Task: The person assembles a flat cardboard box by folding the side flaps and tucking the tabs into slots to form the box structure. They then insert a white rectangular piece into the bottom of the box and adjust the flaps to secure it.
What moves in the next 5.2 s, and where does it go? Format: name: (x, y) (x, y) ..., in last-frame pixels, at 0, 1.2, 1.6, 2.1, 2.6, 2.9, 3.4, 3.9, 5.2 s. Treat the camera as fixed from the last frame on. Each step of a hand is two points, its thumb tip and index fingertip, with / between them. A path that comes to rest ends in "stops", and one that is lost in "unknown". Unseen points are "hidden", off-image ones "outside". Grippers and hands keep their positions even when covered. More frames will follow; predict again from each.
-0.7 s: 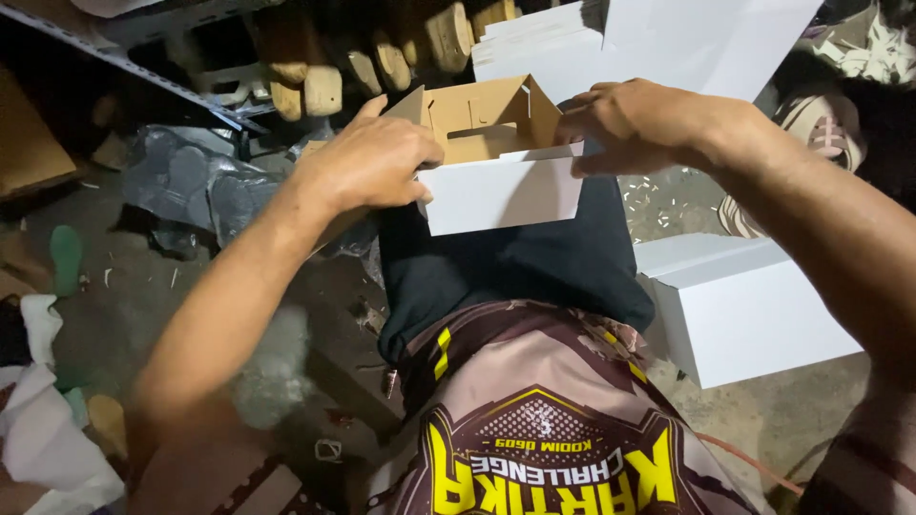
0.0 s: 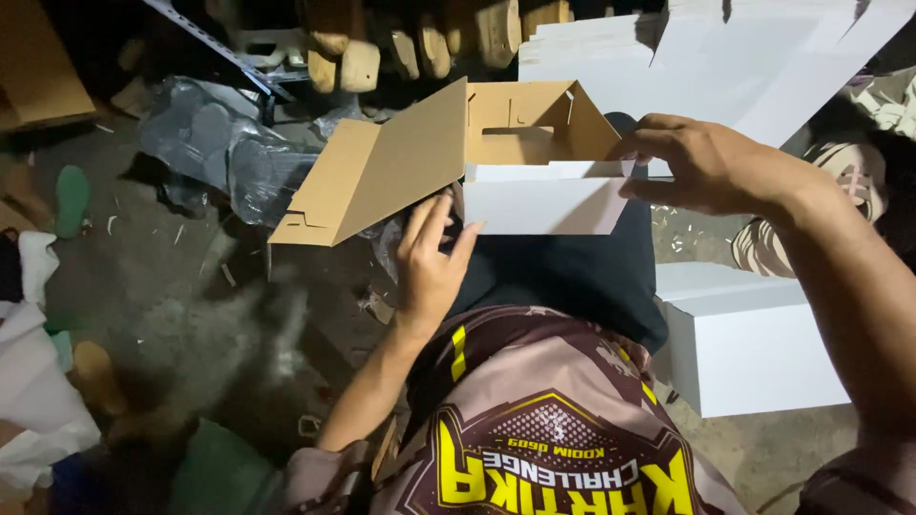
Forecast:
left hand: (478, 225)/(452, 195) (474, 244)/(469, 229) (471, 230)/(469, 229) (465, 203)/(461, 189) (467, 187)/(447, 189) (463, 200)/(477, 151) (461, 193)/(465, 171) (461, 208)/(464, 175) (483, 198)/(485, 200)
right hand: (626, 192)/(612, 161) (619, 243)/(629, 224) (622, 231)/(625, 221) (621, 205)/(624, 183) (634, 182)/(631, 128) (619, 178)/(603, 149) (608, 183)/(589, 154) (600, 198)/(573, 142) (564, 119)/(591, 153)

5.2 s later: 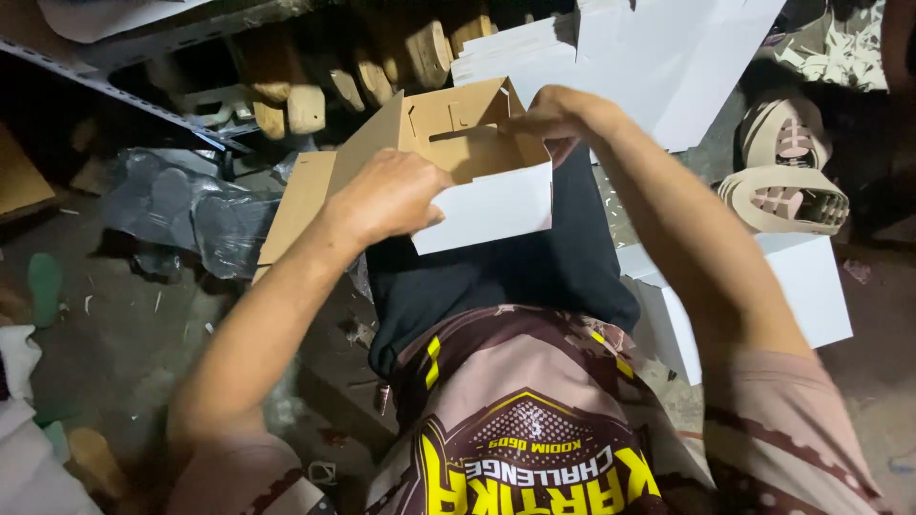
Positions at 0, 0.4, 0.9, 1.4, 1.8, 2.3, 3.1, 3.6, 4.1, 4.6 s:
white and brown cardboard shoe box: (451, 166) (451, 145) (448, 176) (450, 178) (468, 160) (486, 159) (487, 160) (483, 160) (486, 156) (478, 161)
left hand: (432, 210)/(435, 212) (434, 245)/(440, 257) (440, 282)/(445, 292) (452, 317)/(445, 306) (372, 213)/(367, 193) (375, 216)/(373, 199) (381, 232)/(379, 210) (392, 265)/(383, 261) (395, 264)/(390, 263) (371, 223)/(358, 203)
right hand: (496, 123)/(530, 150) (556, 128)/(571, 141) (539, 164)/(557, 137) (522, 70)/(533, 78) (592, 191)/(591, 181) (596, 206)/(600, 187) (392, 262)/(400, 259) (392, 258)/(395, 259) (396, 268)/(401, 267) (400, 279)/(398, 279)

